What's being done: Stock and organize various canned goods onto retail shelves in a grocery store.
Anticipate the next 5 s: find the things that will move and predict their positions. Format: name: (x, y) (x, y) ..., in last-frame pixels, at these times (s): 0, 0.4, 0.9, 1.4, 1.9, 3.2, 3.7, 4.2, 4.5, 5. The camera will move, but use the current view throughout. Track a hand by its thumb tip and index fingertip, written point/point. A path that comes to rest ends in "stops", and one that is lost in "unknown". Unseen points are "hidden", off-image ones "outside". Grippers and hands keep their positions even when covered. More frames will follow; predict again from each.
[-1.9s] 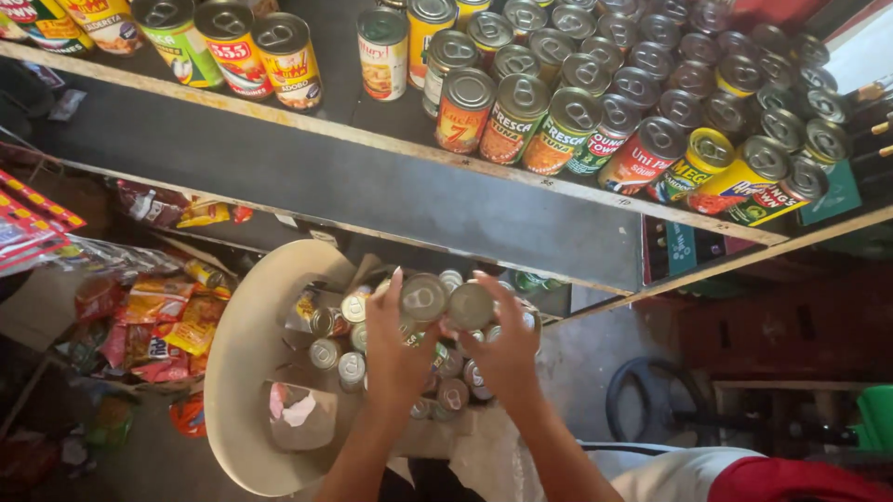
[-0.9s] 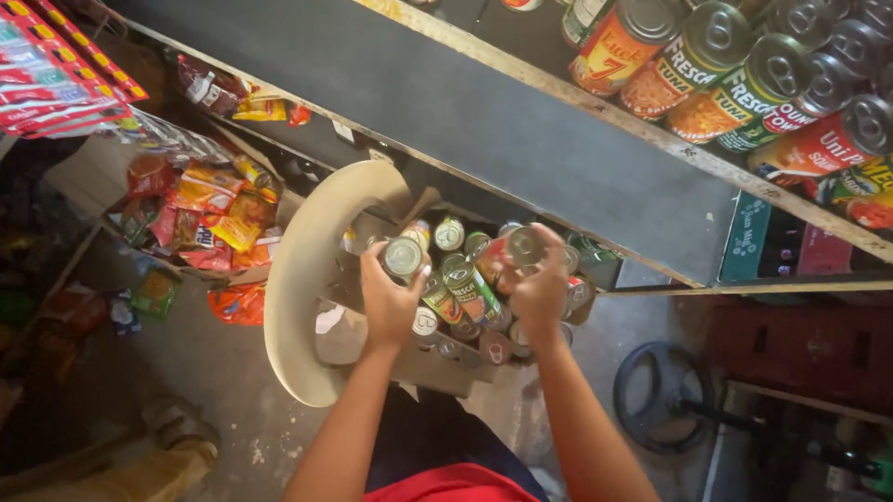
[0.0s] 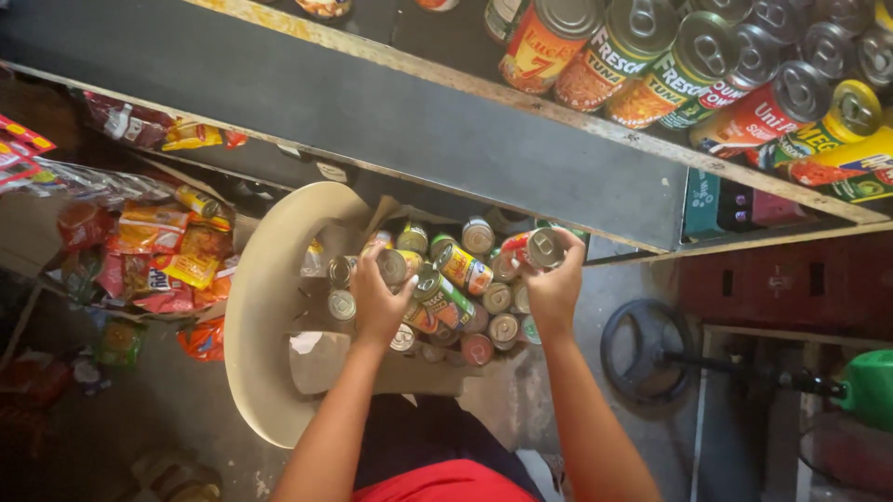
small yellow-label can: (398, 266) (390, 266) (386, 269) (387, 273) (381, 278) (473, 404) (473, 404) hidden hidden hidden
small red-label can: (534, 250) (454, 207) (451, 227) (448, 232) (456, 241) (456, 241) (456, 241) (456, 241) (456, 241) hidden
left hand: (413, 279)/(381, 244) (402, 279)/(372, 241) (399, 285)/(363, 251) (399, 288)/(360, 249) (396, 285)/(333, 240) (592, 104)/(582, 1) outside unknown
right hand: (514, 256)/(552, 231) (443, 215)/(448, 180) (435, 235)/(430, 202) (434, 227)/(441, 199) (457, 224)/(459, 196) (643, 92)/(711, 23) outside unknown

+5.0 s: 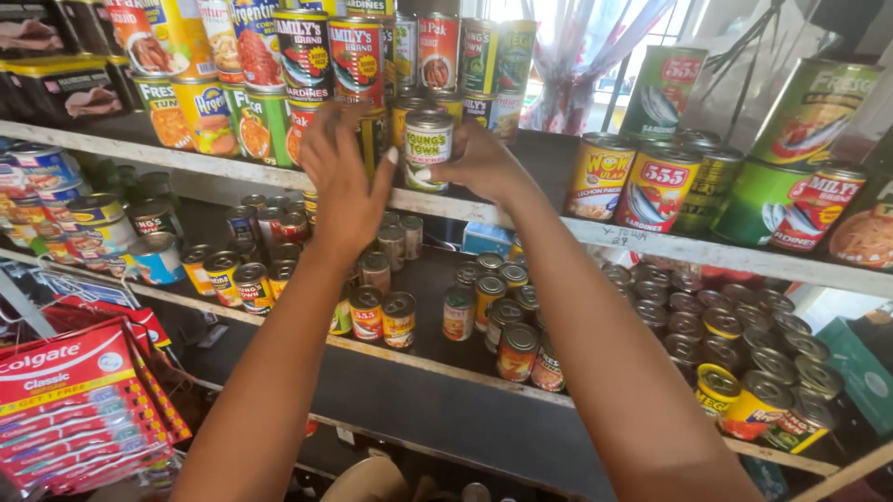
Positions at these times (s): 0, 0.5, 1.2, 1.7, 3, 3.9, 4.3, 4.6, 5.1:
white and green Young's Town mackerel can: (427, 151) (417, 156) (417, 156) (417, 156) (402, 151) (478, 65) (482, 74) stops
left hand: (396, 158)/(365, 107) (406, 119)/(374, 60) (410, 133)/(387, 77) (409, 142)/(384, 82) (421, 158)/(385, 122) (496, 50)/(455, 16) (497, 69)/(465, 30) (509, 76)/(476, 26) (497, 132)/(478, 123)
right hand: (428, 175)/(442, 149) (438, 143)/(442, 143) (485, 70)/(514, 45) (477, 79)/(501, 59) (464, 175)/(506, 127) (468, 197)/(524, 114) (464, 195)/(521, 113) (463, 193)/(524, 110) (467, 188)/(514, 113)

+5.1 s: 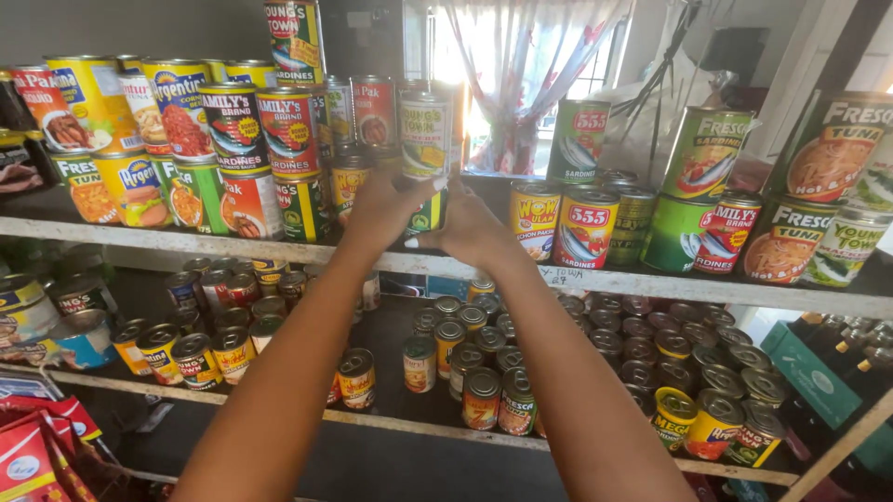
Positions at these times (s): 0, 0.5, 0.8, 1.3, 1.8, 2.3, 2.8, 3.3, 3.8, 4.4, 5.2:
white and green Young's Town mackerel can: (424, 135) (456, 140) (467, 133) (474, 124) (478, 127) (477, 118) stops
dark green Young's Town sardines can: (426, 209) (453, 201) (465, 190) (476, 178) (478, 182) (477, 175) stops
yellow Wow Ulam afritada can: (349, 192) (349, 192) (349, 192) (349, 192) (349, 192) (349, 192) (366, 205) (382, 217) (427, 211) (426, 204) (426, 213)
red and yellow 555 sardines can: (388, 185) (388, 185) (388, 185) (388, 185) (388, 185) (388, 185) hidden hidden hidden (393, 189) (429, 136)
left hand: (438, 187)/(421, 178) (450, 207)/(427, 178) (448, 183)/(440, 167) (472, 195)/(460, 174) (471, 188)/(465, 177) (459, 168)/(459, 164) (397, 160)/(393, 150) (382, 164)/(374, 150) (393, 148)/(390, 140) (400, 158)/(393, 143) (447, 121)/(410, 75)
right hand: (416, 243)/(454, 166) (447, 214)/(475, 180) (459, 214)/(475, 187) (436, 245)/(434, 214) (428, 243)/(434, 209) (425, 244)/(432, 214) (443, 237)/(448, 220) (413, 212)/(444, 182) (406, 223)/(464, 180) (406, 227)/(463, 174) (405, 227)/(460, 184)

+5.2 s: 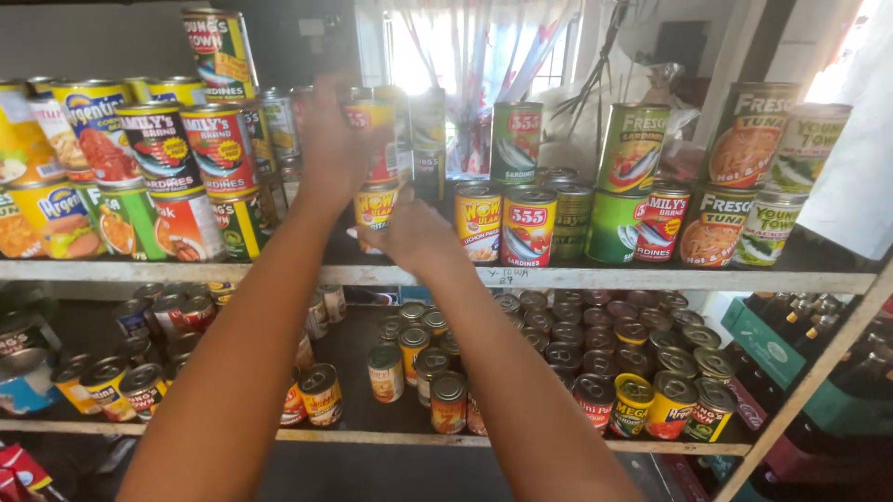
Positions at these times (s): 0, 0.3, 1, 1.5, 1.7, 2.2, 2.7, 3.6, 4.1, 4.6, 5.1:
yellow Wow Ulam afritada can: (375, 218) (380, 215) (393, 201) (427, 189) (435, 182) (455, 168) stops
red and yellow 555 sardines can: (373, 139) (373, 140) (396, 141) (422, 130) (428, 125) (453, 117) (450, 119) (465, 120) stops
left hand: (391, 123)/(347, 78) (394, 158)/(353, 122) (401, 199)/(392, 185) (420, 176)/(405, 145) (422, 175)/(408, 137) (442, 173)/(435, 160) (455, 181)/(446, 169) (476, 196)/(480, 195) (472, 182)/(486, 174) (464, 171)/(473, 163) (375, 136)/(383, 135)
right hand: (355, 233)/(411, 187) (358, 229)/(410, 189) (407, 202)/(421, 189) (390, 246)/(395, 230) (385, 251)/(389, 228) (391, 250)/(384, 233) (392, 254)/(384, 235) (390, 257)/(383, 240) (395, 258)/(388, 246) (381, 262)/(380, 252) (384, 262)/(385, 238)

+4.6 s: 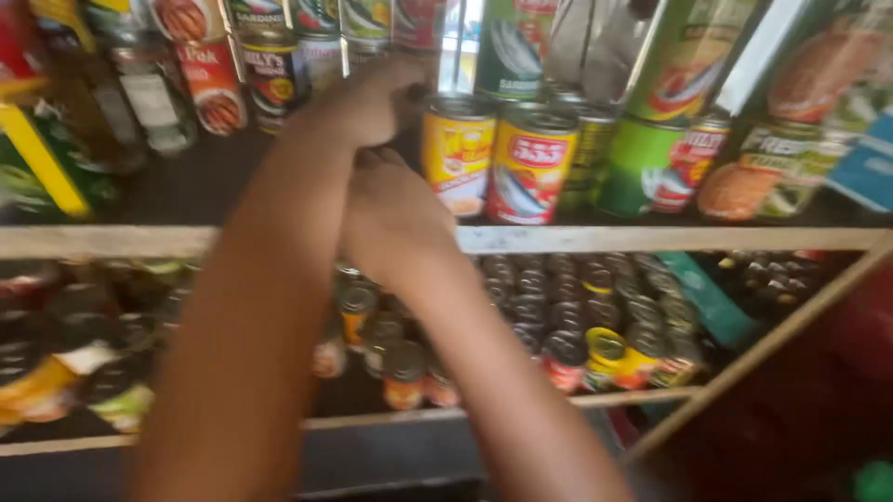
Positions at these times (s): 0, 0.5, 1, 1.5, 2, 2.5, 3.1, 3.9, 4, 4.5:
yellow Wow Ulam lechon paksiw can: (458, 156) (458, 156) (458, 156) (498, 171) (439, 171) (442, 184) (444, 183) (441, 170) stops
red and yellow 555 sardines can: (530, 167) (530, 167) (530, 167) (547, 173) (538, 177) (489, 76) (455, 85) (457, 89) (461, 89) (510, 85)
left hand: (487, 119)/(499, 109) (394, 46)/(403, 48) (515, 127)/(499, 77) (523, 169)/(478, 100) (469, 178)/(421, 115) (477, 185)/(411, 115) (481, 182)/(411, 130) (479, 204)/(413, 131) (480, 206)/(416, 135) (466, 201)/(402, 137)
right hand: (370, 225)/(368, 210) (384, 234)/(388, 200) (587, 202)/(619, 179) (534, 213)/(614, 185) (532, 208)/(596, 171) (469, 89)/(544, 30) (448, 111)/(496, 39) (447, 128)/(459, 101) (451, 128)/(462, 98) (487, 112)/(509, 79)

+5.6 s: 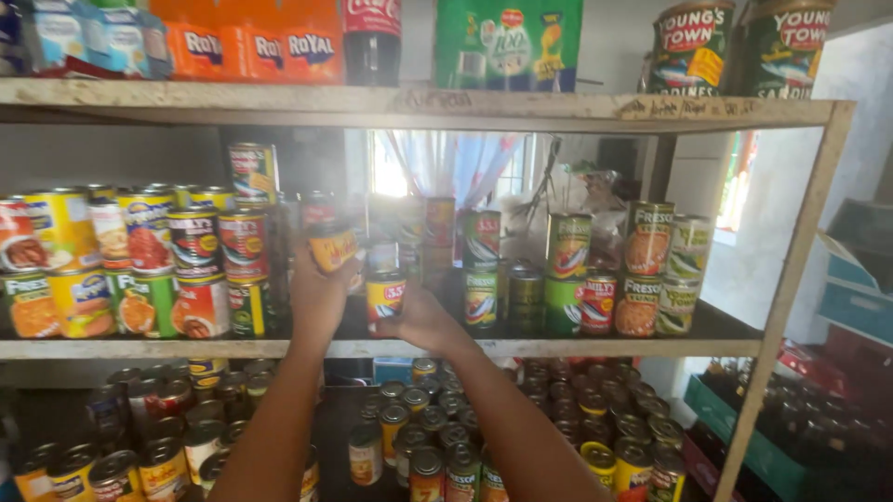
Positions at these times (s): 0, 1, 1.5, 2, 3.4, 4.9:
yellow Wow Ulam lechon paksiw can: (332, 248) (392, 240) (393, 242) (396, 236) (398, 238) (404, 240)
red and yellow 555 sardines can: (386, 305) (394, 302) (394, 302) (400, 296) stops
green Fresca sardines can: (480, 298) (480, 298) (480, 298) (480, 298) (472, 287) (478, 265)
left hand: (358, 258)/(325, 238) (415, 244)/(391, 219) (400, 297)/(393, 277) (407, 294)/(383, 281) (409, 295)/(377, 273) (415, 295)/(371, 273)
right hand: (376, 329)/(382, 293) (380, 307)/(396, 280) (389, 311)/(408, 269) (493, 241)/(524, 224) (455, 320)/(465, 311) (447, 284)/(450, 270)

